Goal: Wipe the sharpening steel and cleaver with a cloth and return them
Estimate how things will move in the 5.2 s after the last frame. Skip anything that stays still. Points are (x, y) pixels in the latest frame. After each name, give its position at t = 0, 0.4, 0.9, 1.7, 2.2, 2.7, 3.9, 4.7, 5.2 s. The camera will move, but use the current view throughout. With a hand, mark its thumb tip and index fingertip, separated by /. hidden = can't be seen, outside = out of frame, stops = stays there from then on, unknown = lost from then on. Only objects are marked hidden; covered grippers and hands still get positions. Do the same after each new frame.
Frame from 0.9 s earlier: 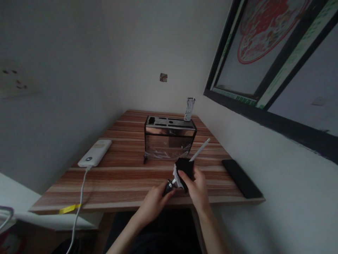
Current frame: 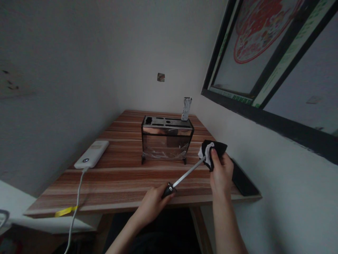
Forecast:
black and white cloth: (212, 153) (185, 169) (177, 179) (191, 165) (210, 150) (205, 155) (176, 177) (205, 158) (224, 151)
right hand: (212, 150)/(210, 148) (182, 168)/(183, 165) (171, 181)/(175, 171) (188, 164)/(189, 158) (207, 147)/(208, 144) (204, 153)/(203, 150) (173, 177)/(175, 168) (202, 157)/(203, 152) (219, 149)/(220, 146)

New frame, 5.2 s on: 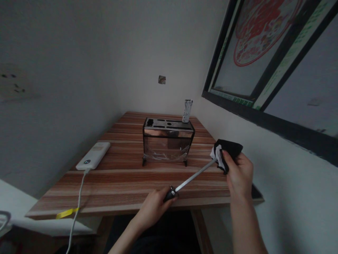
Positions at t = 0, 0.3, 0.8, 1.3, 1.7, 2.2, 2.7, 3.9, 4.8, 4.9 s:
sharpening steel with black handle: (191, 179) (191, 178) (183, 172) (180, 168) (182, 169) (182, 171) (184, 173) (187, 177) (191, 177) (191, 177)
black and white cloth: (226, 153) (250, 153) (189, 181) (184, 180) (184, 180) (181, 179) (178, 182) (191, 175) (218, 159) (216, 160)
left hand: (173, 198)/(173, 200) (173, 198)/(172, 200) (173, 193)/(173, 194) (170, 189)/(173, 185) (170, 191)/(167, 193) (170, 192)/(169, 188) (171, 194)/(172, 187) (173, 196)/(174, 194) (173, 198)/(172, 198) (173, 198)/(172, 198)
right hand: (221, 151)/(222, 148) (249, 151)/(249, 148) (190, 181)/(191, 175) (185, 180)/(185, 175) (185, 179)/(184, 174) (180, 180)/(180, 174) (174, 182)/(175, 179) (187, 174)/(188, 170) (221, 154)/(218, 152) (219, 155)/(216, 154)

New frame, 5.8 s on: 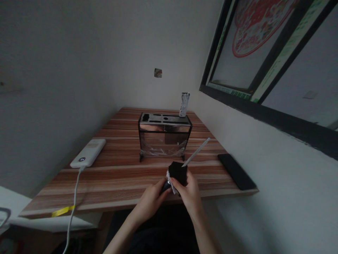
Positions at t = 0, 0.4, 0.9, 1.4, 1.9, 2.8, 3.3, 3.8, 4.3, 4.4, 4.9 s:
sharpening steel with black handle: (183, 167) (184, 168) (185, 171) (187, 171) (189, 171) (182, 166) (184, 168) (186, 170) (189, 172) (188, 173) (186, 170)
black and white cloth: (177, 175) (178, 176) (187, 170) (208, 155) (218, 149) (176, 175) (179, 175) (195, 163) (215, 153) (217, 153) (195, 163)
left hand: (169, 190)/(171, 184) (170, 190)/(171, 184) (170, 191)/(170, 191) (170, 191)/(171, 191) (170, 192)/(170, 193) (170, 189)/(171, 185) (170, 190)/(172, 185) (170, 190)/(170, 190) stops
right hand: (171, 177)/(174, 168) (172, 176)/(175, 168) (182, 169)/(184, 163) (205, 152)/(206, 148) (218, 145)/(218, 142) (170, 176)/(173, 169) (175, 174)/(176, 168) (192, 160)/(192, 158) (214, 149)/(213, 147) (218, 148)/(217, 146) (193, 160)/(191, 158)

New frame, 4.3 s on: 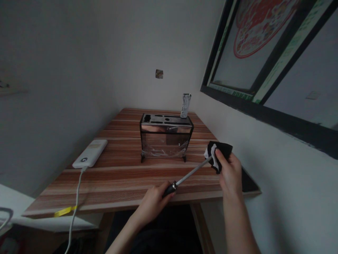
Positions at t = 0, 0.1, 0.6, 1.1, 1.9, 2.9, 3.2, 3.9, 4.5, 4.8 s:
sharpening steel with black handle: (190, 174) (190, 174) (187, 171) (184, 168) (187, 171) (190, 172) (188, 172) (183, 166) (185, 170) (188, 170)
black and white cloth: (217, 154) (219, 154) (196, 164) (179, 176) (192, 168) (218, 150) (208, 155) (177, 175) (186, 170) (199, 161)
left hand: (172, 193)/(172, 193) (172, 193)/(172, 194) (172, 191)/(171, 193) (171, 191)/(172, 187) (172, 191)/(171, 192) (172, 193)/(172, 193) (172, 192)/(171, 192) (171, 190)/(172, 184) (171, 191)/(172, 189) (172, 191)/(172, 192)
right hand: (216, 150)/(215, 148) (220, 149)/(218, 147) (194, 161)/(193, 160) (172, 177)/(176, 169) (188, 165)/(189, 161) (218, 146)/(217, 143) (206, 151)/(205, 150) (171, 176)/(174, 168) (182, 169)/(183, 164) (194, 159)/(195, 156)

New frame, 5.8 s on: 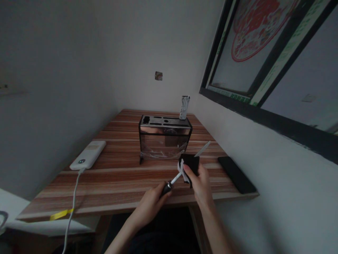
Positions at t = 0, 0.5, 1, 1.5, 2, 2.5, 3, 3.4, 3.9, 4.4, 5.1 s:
sharpening steel with black handle: (183, 171) (183, 169) (182, 170) (186, 172) (188, 174) (182, 169) (182, 168) (182, 169) (187, 172) (187, 174) (181, 167)
black and white cloth: (189, 167) (176, 177) (179, 176) (198, 162) (215, 154) (184, 171) (176, 177) (180, 174) (201, 160) (212, 154) (176, 175)
right hand: (184, 166)/(184, 163) (169, 179)/(173, 170) (173, 175)/(176, 168) (194, 161)/(195, 156) (214, 150)/(213, 148) (179, 170)/(181, 165) (170, 178)/(172, 169) (176, 172)/(177, 168) (198, 158)/(198, 155) (211, 150)/(209, 148) (170, 177)/(173, 169)

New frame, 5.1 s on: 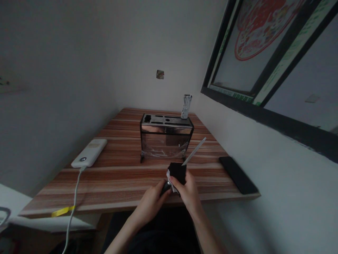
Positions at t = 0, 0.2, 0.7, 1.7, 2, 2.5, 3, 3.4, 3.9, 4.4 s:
sharpening steel with black handle: (182, 167) (182, 166) (184, 170) (187, 172) (183, 167) (184, 169) (187, 172) (189, 173) (187, 172) (184, 169)
black and white cloth: (176, 175) (176, 175) (185, 171) (199, 162) (177, 176) (179, 177) (198, 164) (213, 155) (197, 165) (178, 178)
left hand: (169, 190)/(171, 187) (169, 191)/(171, 186) (170, 192)/(171, 190) (170, 193)/(170, 193) (169, 192)/(170, 190) (170, 192)/(171, 188) (170, 193)/(170, 194) (170, 194)/(170, 195) (170, 193)/(170, 194) (170, 193)/(171, 189)
right hand: (171, 176)/(173, 168) (170, 177)/(173, 169) (181, 169)/(182, 165) (197, 160)/(197, 157) (173, 175)/(175, 169) (173, 176)/(175, 169) (194, 161)/(195, 158) (212, 151)/(211, 150) (195, 162)/(193, 161) (172, 180)/(176, 170)

